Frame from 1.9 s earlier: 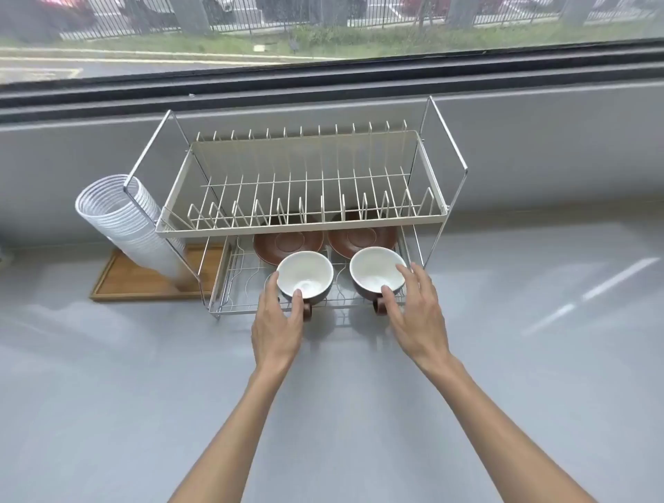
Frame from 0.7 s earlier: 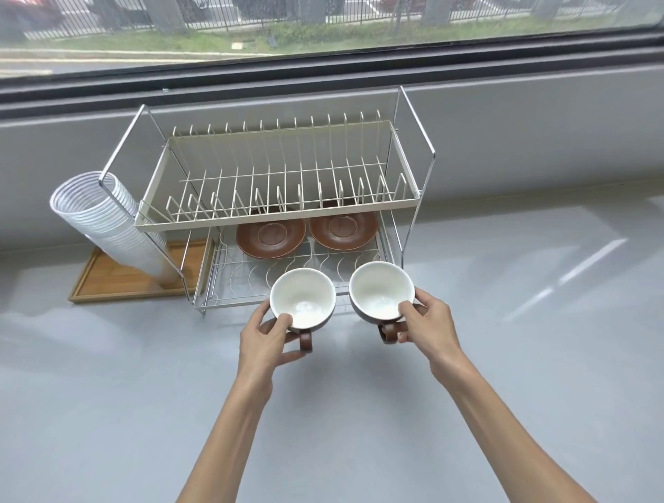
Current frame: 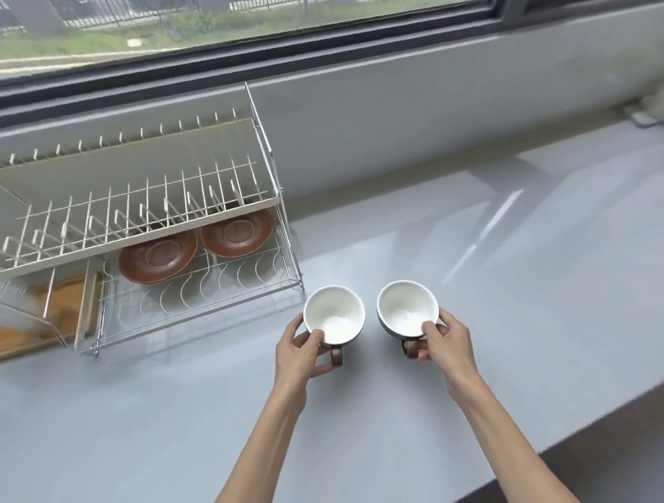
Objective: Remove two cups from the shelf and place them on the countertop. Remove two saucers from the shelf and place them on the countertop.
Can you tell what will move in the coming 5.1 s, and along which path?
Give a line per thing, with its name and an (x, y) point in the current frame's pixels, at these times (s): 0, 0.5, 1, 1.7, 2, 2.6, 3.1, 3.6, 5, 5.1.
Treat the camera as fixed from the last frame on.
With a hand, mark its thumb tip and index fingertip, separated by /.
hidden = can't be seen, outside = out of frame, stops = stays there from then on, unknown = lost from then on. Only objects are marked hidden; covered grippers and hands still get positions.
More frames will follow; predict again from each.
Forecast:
brown cup with white inside: (334, 317) (353, 298) stops
brown cup with white inside: (407, 311) (425, 297) (422, 302) stops
left hand: (320, 337)/(308, 313) (343, 315)/(332, 293) (343, 315)/(332, 293) (342, 311)/(328, 301) (324, 328)/(319, 320) (231, 373)/(232, 342) (178, 346)/(179, 318) (189, 289)/(176, 269) (219, 250)/(213, 250) (217, 254)/(209, 251)
right hand: (428, 332)/(419, 307) (444, 319)/(435, 298) (439, 322)/(431, 301) (435, 314)/(431, 301) (434, 314)/(443, 297) (317, 339)/(315, 307) (238, 320)/(237, 291) (233, 274)/(233, 243) (242, 220)/(262, 209) (237, 220)/(257, 208)

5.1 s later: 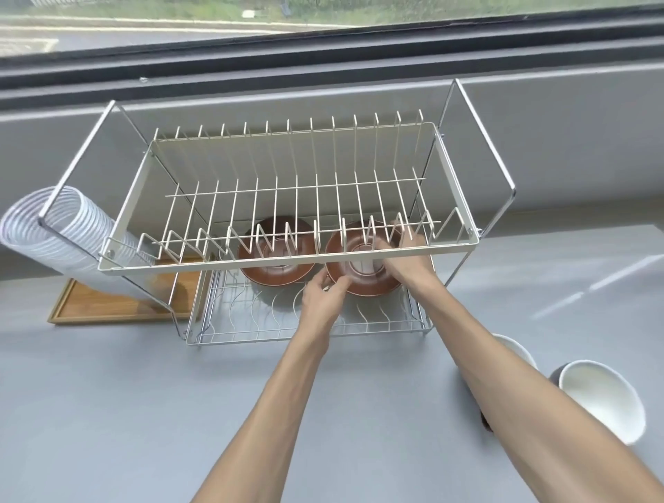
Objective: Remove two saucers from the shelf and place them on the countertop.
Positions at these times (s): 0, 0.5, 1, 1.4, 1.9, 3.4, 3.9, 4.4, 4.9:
brown saucer: (364, 259) (354, 307) (369, 414) (417, 472) outside outside stops
left hand: (348, 276)/(333, 265) (319, 336)/(307, 313) (322, 432)/(315, 405) (368, 485)/(364, 454) outside/(472, 495) (448, 494)/(435, 460) (319, 439)/(309, 400) (280, 364)/(269, 332) (259, 285)/(247, 269)
right hand: (374, 239)/(394, 226) (376, 296)/(398, 269) (405, 419)/(408, 385) (461, 484)/(461, 450) outside outside/(535, 474) (387, 433)/(393, 392) (338, 353)/(343, 321) (303, 288)/(309, 261)

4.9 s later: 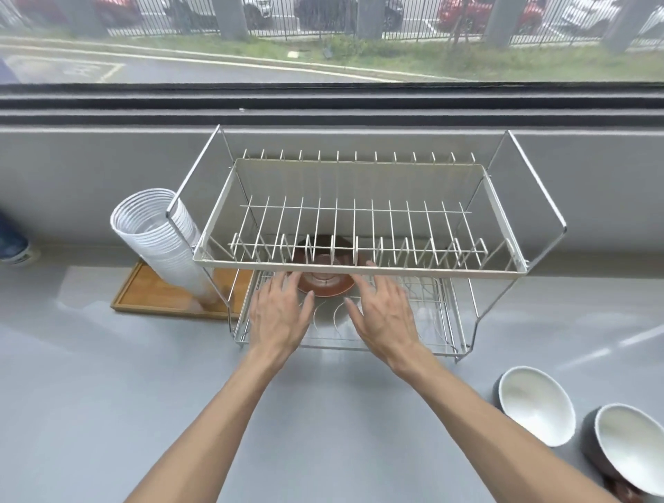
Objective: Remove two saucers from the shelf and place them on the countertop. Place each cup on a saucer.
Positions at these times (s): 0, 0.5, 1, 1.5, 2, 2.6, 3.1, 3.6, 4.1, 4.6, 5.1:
brown saucer: (325, 268) (324, 265) (326, 277) (342, 320) (387, 401) (435, 484) outside stops
left hand: (309, 292)/(298, 277) (299, 255)/(294, 257) (302, 263)/(281, 254) (315, 303)/(297, 289) (360, 381)/(340, 356) (419, 459)/(394, 423) (439, 478)/(415, 443) (442, 491)/(427, 459) outside/(435, 456) outside/(591, 448) outside/(636, 421)
right hand: (349, 300)/(355, 276) (343, 255)/(356, 246) (340, 260)/(355, 258) (362, 309)/(370, 292) (421, 401)/(424, 372) (476, 491)/(478, 463) outside/(490, 493) outside/(487, 496) outside/(532, 494) outside/(653, 498) outside

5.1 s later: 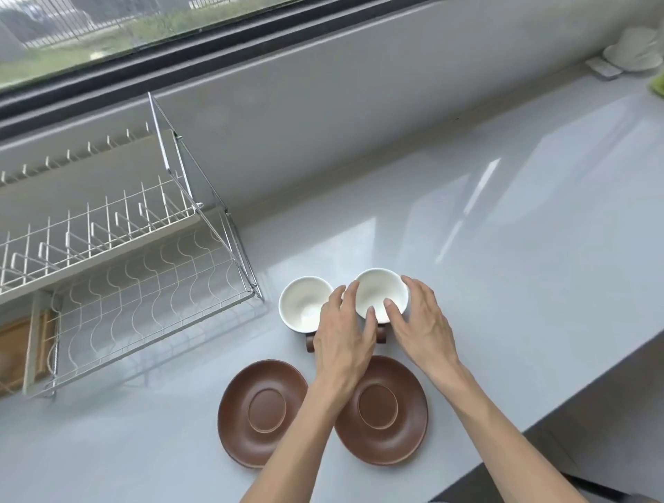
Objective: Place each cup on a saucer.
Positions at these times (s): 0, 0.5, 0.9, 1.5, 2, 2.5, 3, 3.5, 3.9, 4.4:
brown cup with white inside: (379, 296) (378, 297) (379, 299) (381, 346) (377, 406) (380, 411) stops
left hand: (372, 306)/(356, 279) (366, 300)/(362, 292) (365, 306)/(357, 286) (363, 345)/(355, 326) (353, 401)/(351, 381) (356, 407)/(352, 390) (329, 387)/(329, 369) (289, 345)/(280, 317) (289, 312)/(276, 292) (281, 318)/(284, 296)
right hand: (389, 301)/(403, 277) (392, 289)/(400, 279) (394, 291)/(399, 281) (398, 341)/(407, 323) (394, 401)/(399, 377) (397, 406)/(404, 381) (384, 371)/(395, 347) (326, 327)/(331, 299) (311, 307)/(322, 276) (315, 300)/(330, 284)

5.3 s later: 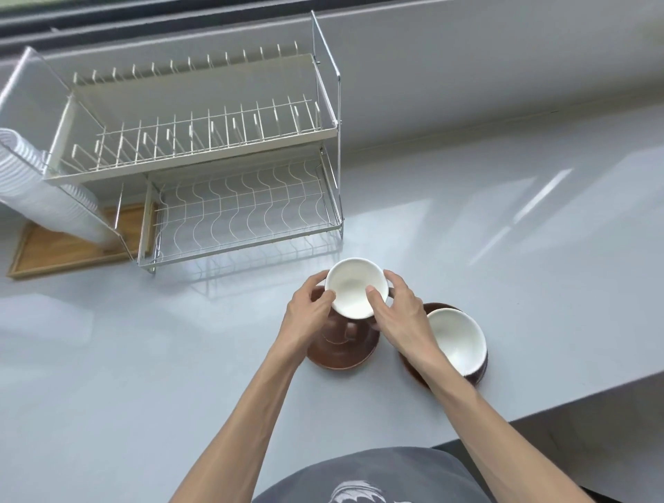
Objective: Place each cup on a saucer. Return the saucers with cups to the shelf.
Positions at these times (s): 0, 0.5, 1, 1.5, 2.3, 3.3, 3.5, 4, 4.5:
brown cup with white inside: (356, 290) (335, 321) (333, 321) (337, 320) (339, 320) (300, 276) (288, 251) (269, 199) (275, 178)
brown saucer: (340, 331) (340, 331) (340, 331) (340, 331) (339, 327) (305, 288) (294, 265) (275, 215) (279, 195)
left hand: (330, 294)/(334, 272) (309, 325)/(315, 301) (310, 321)/(312, 301) (316, 320)/(317, 300) (309, 305)/(310, 298) (268, 270)/(274, 263) (256, 248)/(260, 244) (240, 197)/(246, 194) (252, 178)/(256, 182)
right hand: (369, 288)/(381, 273) (345, 319)/(359, 303) (343, 320)/(358, 301) (348, 323)/(361, 300) (366, 306)/(364, 300) (326, 250)/(318, 263) (312, 225)/(308, 242) (295, 178)/(296, 192) (301, 167)/(299, 180)

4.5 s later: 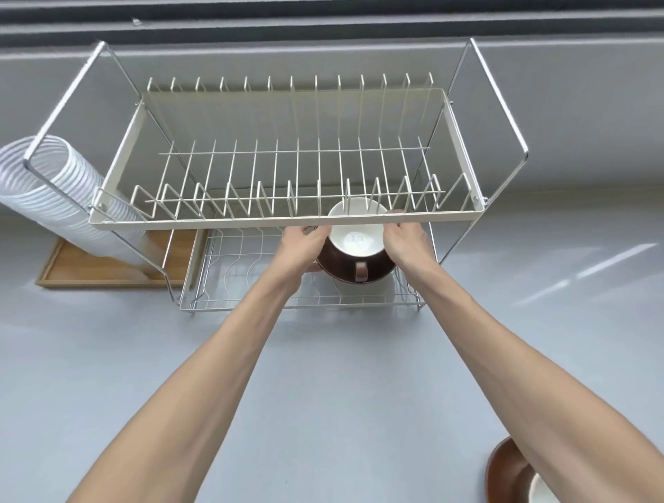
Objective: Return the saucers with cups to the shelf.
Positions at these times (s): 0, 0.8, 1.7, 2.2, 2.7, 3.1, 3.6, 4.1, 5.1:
brown cup with white inside: (542, 491) (542, 491) (542, 491) (542, 491) (542, 491) (553, 502) outside (478, 463) (313, 363)
brown saucer: (513, 477) (513, 477) (513, 477) (513, 477) (513, 477) (520, 485) (515, 486) (459, 451) (319, 364)
left hand: (332, 228)/(334, 232) (331, 228)/(332, 225) (382, 371)/(377, 332) (464, 439)/(460, 386) (534, 486)/(510, 427) (549, 484)/(520, 440) (540, 483)/(521, 449) (456, 450)/(450, 428) (269, 357)/(279, 343)
right hand: (393, 222)/(383, 234) (393, 221)/(384, 238) (415, 369)/(422, 342) (511, 447)/(527, 405) outside/(607, 470) outside/(585, 477) (606, 501)/outside (526, 450)/(503, 453) (341, 333)/(343, 364)

